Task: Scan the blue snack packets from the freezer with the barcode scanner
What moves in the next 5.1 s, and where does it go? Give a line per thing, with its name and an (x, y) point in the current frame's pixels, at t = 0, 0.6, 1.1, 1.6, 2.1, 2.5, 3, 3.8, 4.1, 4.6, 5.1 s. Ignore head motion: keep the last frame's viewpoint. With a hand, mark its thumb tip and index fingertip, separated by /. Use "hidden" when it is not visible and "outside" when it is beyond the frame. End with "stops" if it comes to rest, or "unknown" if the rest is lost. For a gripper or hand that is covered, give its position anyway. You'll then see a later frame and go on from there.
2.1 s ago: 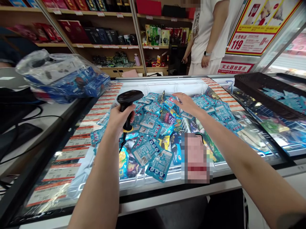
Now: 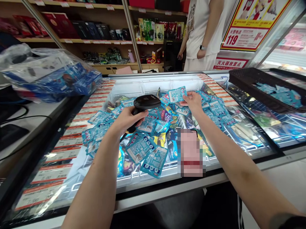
black barcode scanner: (145, 106) (150, 109) (149, 108) (140, 103) (133, 100) (132, 100) (131, 100) (136, 102) (148, 108) stops
blue snack packet: (177, 95) (179, 97) (179, 97) (192, 98) (197, 101) (198, 98) stops
blue snack packet: (147, 125) (147, 125) (147, 125) (147, 125) (147, 125) (147, 125) (147, 125) (163, 115) (178, 100) stops
left hand: (148, 114)/(143, 118) (152, 116)/(145, 123) (152, 115)/(145, 122) (144, 110)/(140, 115) (140, 106)/(137, 109) (139, 106)/(136, 108) (138, 106)/(135, 109) (142, 109)/(138, 113) (150, 115)/(147, 119) (152, 117)/(147, 121) (152, 117)/(147, 122)
right hand: (182, 95)/(184, 93) (185, 98)/(185, 96) (185, 97)/(186, 96) (201, 95)/(201, 93) (202, 96)/(202, 94) (198, 97)/(198, 96) (184, 100)/(182, 100) (166, 107)/(172, 107) (183, 100)/(188, 99) stops

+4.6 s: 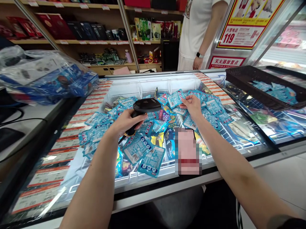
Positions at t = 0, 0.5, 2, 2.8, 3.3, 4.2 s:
black barcode scanner: (145, 109) (146, 110) (123, 100) (122, 100) (127, 102) (145, 108)
blue snack packet: (175, 99) (176, 99) (197, 107) (197, 107) (197, 107) hidden
blue snack packet: (146, 105) (146, 105) (146, 105) (146, 106) (156, 100) (181, 99)
left hand: (147, 117)/(143, 122) (148, 117)/(143, 122) (130, 106)/(128, 109) (129, 106)/(128, 108) (133, 108)/(131, 112) (148, 116)/(142, 121)
right hand: (181, 98)/(187, 98) (181, 99)/(186, 98) (174, 100)/(172, 99) (153, 107)/(156, 103) (166, 98)/(169, 96) (189, 99)/(191, 98)

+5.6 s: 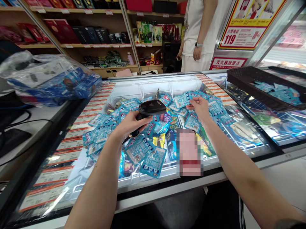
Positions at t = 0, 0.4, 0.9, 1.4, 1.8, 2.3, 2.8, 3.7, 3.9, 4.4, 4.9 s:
black barcode scanner: (151, 111) (152, 112) (147, 108) (133, 103) (127, 102) (127, 102) (129, 102) (146, 110) stops
blue snack packet: (182, 100) (177, 99) (181, 97) (191, 99) (198, 100) (195, 100) (195, 100) hidden hidden hidden hidden
blue snack packet: (148, 117) (148, 117) (148, 117) (148, 117) (148, 117) (148, 117) (160, 107) (179, 103) stops
left hand: (153, 119)/(147, 124) (153, 120)/(147, 125) (150, 116)/(144, 122) (140, 110)/(137, 113) (134, 108)/(131, 110) (134, 109)/(132, 111) (135, 109)/(133, 112) (149, 119)/(144, 124) (149, 119)/(143, 126) (149, 119)/(143, 126) (148, 118)/(142, 124)
right hand: (189, 100)/(192, 99) (182, 101)/(186, 101) (187, 99)/(190, 99) unknown

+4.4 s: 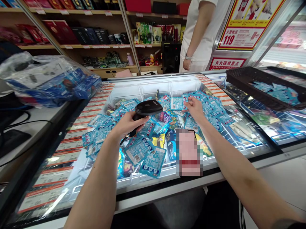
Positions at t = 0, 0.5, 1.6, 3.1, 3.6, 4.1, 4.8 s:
black barcode scanner: (147, 111) (145, 110) (121, 102) (124, 104) (142, 109) (146, 111) (145, 110)
blue snack packet: (179, 103) (179, 103) (194, 102) (202, 104) (202, 104) (202, 104) hidden
blue snack packet: (142, 110) (142, 110) (142, 110) (148, 109) (177, 100) (177, 100) (184, 99)
left hand: (149, 120)/(143, 127) (147, 118)/(142, 124) (129, 108)/(127, 110) (130, 110)/(127, 113) (145, 117)/(139, 123) (149, 119)/(142, 124) (148, 117)/(142, 123)
right hand: (183, 102)/(186, 100) (185, 100)/(187, 97) (195, 100)/(197, 96) (150, 113)/(157, 107) (181, 99)/(186, 103) (181, 99)/(185, 102) (188, 98)/(190, 91)

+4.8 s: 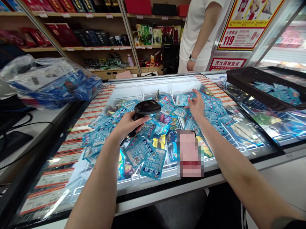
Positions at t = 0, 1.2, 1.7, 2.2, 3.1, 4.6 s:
black barcode scanner: (146, 111) (138, 108) (123, 105) (123, 105) (128, 107) (148, 114)
blue snack packet: (184, 100) (193, 97) stops
blue snack packet: (144, 117) (144, 117) (144, 117) (144, 117) (163, 104) (179, 102)
left hand: (149, 118)/(143, 124) (141, 115)/(136, 120) (129, 111)/(127, 114) (129, 111)/(128, 115) (134, 113)/(130, 119) (149, 122)/(144, 128)
right hand: (188, 98)/(191, 92) (191, 99)/(194, 95) (160, 117)/(152, 115) unknown

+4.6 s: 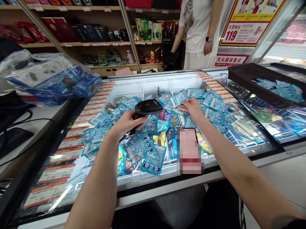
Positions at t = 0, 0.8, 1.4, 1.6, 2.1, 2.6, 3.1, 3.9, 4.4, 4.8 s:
black barcode scanner: (147, 111) (146, 110) (132, 102) (131, 102) (130, 101) (128, 101) (127, 101) (132, 103) (142, 108) (146, 112)
blue snack packet: (179, 99) (180, 98) (203, 94) stops
blue snack packet: (150, 126) (150, 126) (150, 126) (150, 126) (150, 126) (150, 126) (150, 126) (164, 103) (176, 101) (178, 100)
left hand: (149, 119)/(144, 124) (148, 119)/(146, 122) (138, 110)/(136, 112) (138, 110)/(136, 112) (136, 109)/(134, 112) (135, 109)/(131, 112) (134, 109)/(131, 111) (137, 111)/(133, 115) (145, 117)/(142, 120) (148, 120)/(142, 126)
right hand: (182, 101)/(187, 101) (183, 99)/(188, 100) (212, 92)/(212, 89) (209, 93)/(212, 91) (208, 96)/(212, 93) (193, 97)/(193, 95) (156, 121)/(157, 117) (170, 107)/(171, 97) (182, 101)/(181, 98) (184, 100)/(183, 98)

